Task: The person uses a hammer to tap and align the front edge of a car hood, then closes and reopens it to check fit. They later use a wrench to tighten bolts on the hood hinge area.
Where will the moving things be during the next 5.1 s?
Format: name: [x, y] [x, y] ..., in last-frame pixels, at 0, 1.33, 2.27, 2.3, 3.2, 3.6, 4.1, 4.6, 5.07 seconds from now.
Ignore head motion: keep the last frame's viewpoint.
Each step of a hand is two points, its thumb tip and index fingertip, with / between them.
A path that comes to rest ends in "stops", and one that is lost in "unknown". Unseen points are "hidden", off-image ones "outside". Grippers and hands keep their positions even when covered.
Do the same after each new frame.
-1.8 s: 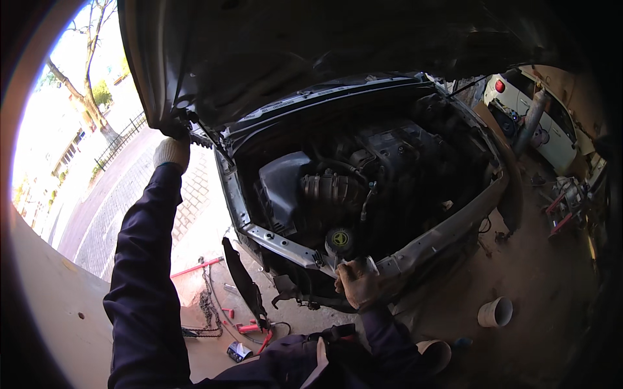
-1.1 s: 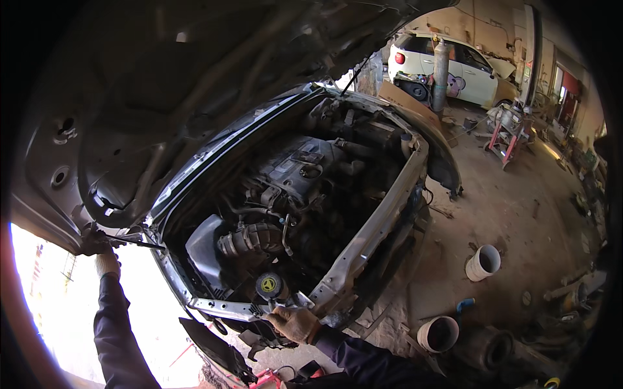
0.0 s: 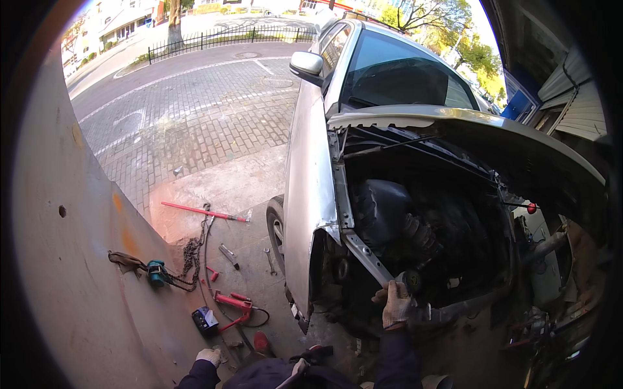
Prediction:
silver car hood: [477, 136] [477, 136] [477, 136] [477, 136] [477, 136] [477, 136] [477, 136] [477, 136] [506, 208]
rusty short sledgehammer: [228, 350] [228, 350] [241, 357] [243, 358] [217, 334] [228, 263] [314, 219] [307, 218] [370, 183]
left hand: [218, 350]/[216, 358] [205, 352]/[209, 360] [251, 376]/[249, 380] [251, 376]/[249, 379] [222, 350]/[220, 354] [224, 295]/[223, 298] [295, 279]/[299, 267] [328, 165]/[326, 135] [360, 138]/[372, 115]
right hand: [392, 281]/[385, 284] [341, 231]/[344, 220] [427, 193]/[429, 196] [425, 190]/[427, 194] [398, 219]/[394, 230] [297, 255]/[300, 241] [309, 243]/[313, 237] [330, 220]/[348, 208] [361, 188]/[380, 193]

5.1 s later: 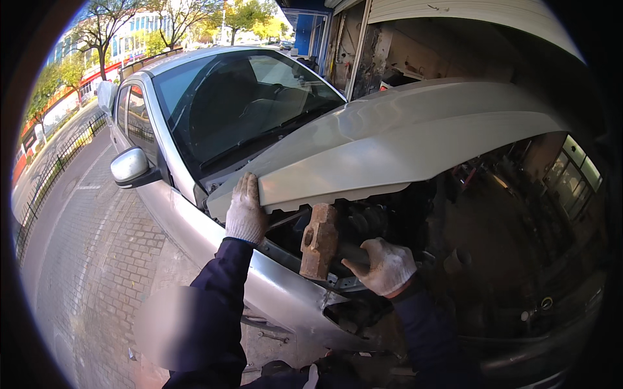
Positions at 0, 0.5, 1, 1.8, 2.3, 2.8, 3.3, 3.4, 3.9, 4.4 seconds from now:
silver car hood: [409, 136] [405, 134] [390, 138] [378, 142] [370, 144] [364, 149] [364, 151] [363, 149] [364, 151] [369, 155]
rusty short sledgehammer: [331, 247] [316, 258] [295, 254] [273, 265] [254, 289] [249, 278] [257, 247] [247, 257] [237, 273] [218, 276]
left hand: [261, 206]/[253, 176] [259, 204]/[251, 174] [262, 204]/[253, 175] [255, 214]/[249, 176] [245, 221]/[247, 177] [221, 213]/[241, 181] [216, 214]/[239, 183] [215, 214]/[238, 183] stops
right hand: [342, 266]/[361, 255] [333, 272]/[353, 262] [311, 268]/[331, 261] [282, 278]/[303, 272] [271, 286]/[286, 282] [268, 275]/[277, 273] [258, 265]/[275, 264] [252, 269]/[272, 267] [245, 280]/[263, 278] [230, 281]/[250, 278]

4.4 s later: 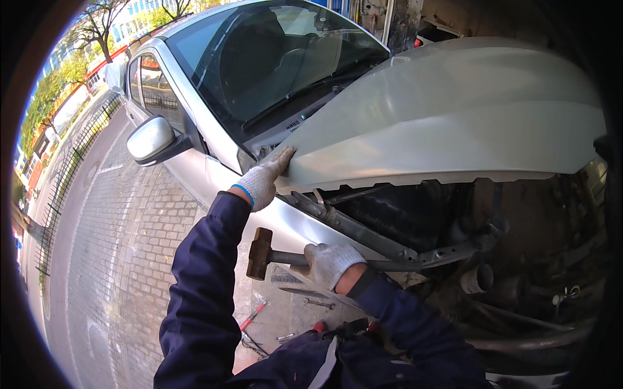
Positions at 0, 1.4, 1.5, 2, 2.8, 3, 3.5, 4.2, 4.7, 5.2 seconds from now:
silver car hood: [453, 117] [490, 104] [489, 107] [483, 106] [463, 116] [463, 119] [424, 132] stops
rusty short sledgehammer: [274, 256] [463, 229] [454, 249] [478, 220] [440, 347] [448, 330] [422, 250] [393, 241] [391, 226] [391, 232]
left hand: [265, 183]/[291, 146] [377, 150]/[378, 111] [377, 148]/[377, 110] [372, 143]/[372, 111] [468, 134]/[446, 87] [461, 120]/[443, 86] [319, 217]/[290, 199] [315, 230]/[295, 211] stops
right hand: [296, 266]/[316, 257] [447, 256]/[468, 250] [448, 265]/[468, 258] [463, 246]/[473, 248] [432, 360]/[436, 352] [433, 347]/[439, 337] [427, 278]/[420, 283] [404, 271]/[417, 266] [404, 257]/[417, 255] [400, 256]/[412, 253]

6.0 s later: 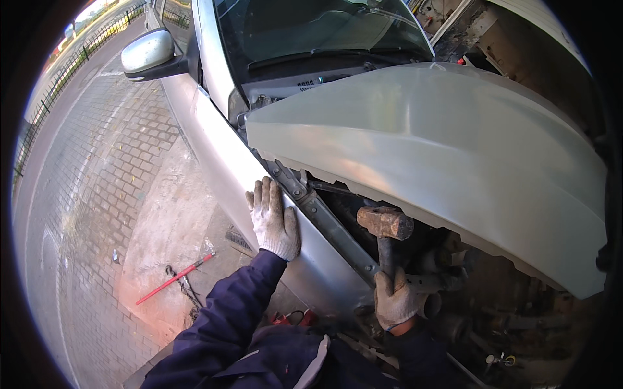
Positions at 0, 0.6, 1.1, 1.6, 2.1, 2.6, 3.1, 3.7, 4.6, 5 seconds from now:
rusty short sledgehammer: [385, 236] [355, 246] [372, 260] [397, 269] [407, 280] [424, 292] [427, 300] [386, 287] [434, 288] [395, 282]
left hand: [289, 210]/[274, 181] [289, 210]/[273, 181] [286, 209]/[270, 180] [283, 206]/[269, 179] [282, 205]/[266, 177] [279, 203]/[263, 176] [279, 203]/[263, 176] [277, 202]/[261, 175] stops
right hand: [371, 275]/[379, 280] [353, 276]/[367, 280] [367, 291]/[378, 297] [386, 299]/[392, 303] [395, 307]/[401, 307] [403, 316]/[403, 313] [403, 320]/[409, 313] [385, 313]/[393, 312] [428, 313]/[407, 325] [394, 310]/[381, 322]

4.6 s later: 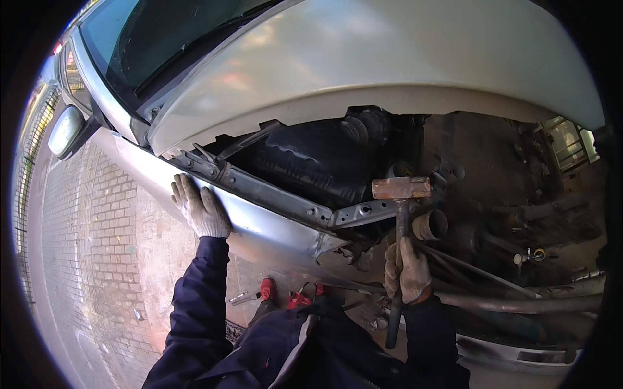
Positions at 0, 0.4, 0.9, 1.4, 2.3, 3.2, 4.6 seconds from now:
rusty short sledgehammer: [402, 206] [358, 217] [308, 203] [300, 197] [286, 172] [302, 147] [319, 154]
left hand: [203, 188]/[181, 175] [203, 189]/[183, 178] [203, 191]/[183, 178] [211, 207]/[187, 201] [296, 245]/[260, 242] [298, 247]/[263, 243] [364, 227]/[358, 211]
right hand: [406, 237]/[390, 259] [368, 247]/[363, 265] [325, 222]/[327, 248] [322, 215]/[330, 233] [318, 188]/[325, 200] [304, 156]/[310, 173] [322, 157]/[332, 176]

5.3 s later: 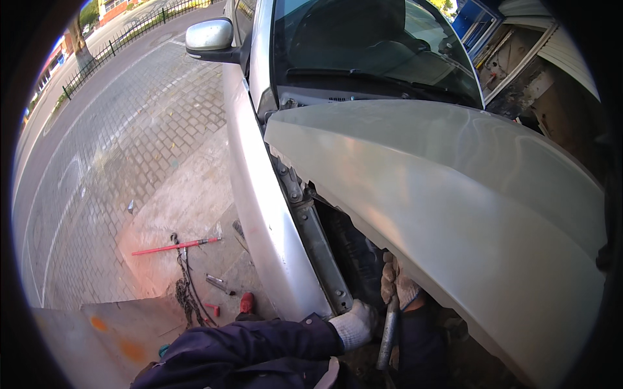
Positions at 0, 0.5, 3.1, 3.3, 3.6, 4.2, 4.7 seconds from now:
silver car hood: [462, 204] [462, 204] hidden [565, 142] [587, 201] [558, 276] [531, 290]
rusty short sledgehammer: [391, 316] [352, 240] hidden hidden hidden hidden hidden
right hand: [388, 248]/[375, 262] [360, 270]/[357, 284] [518, 341]/[515, 340] unknown

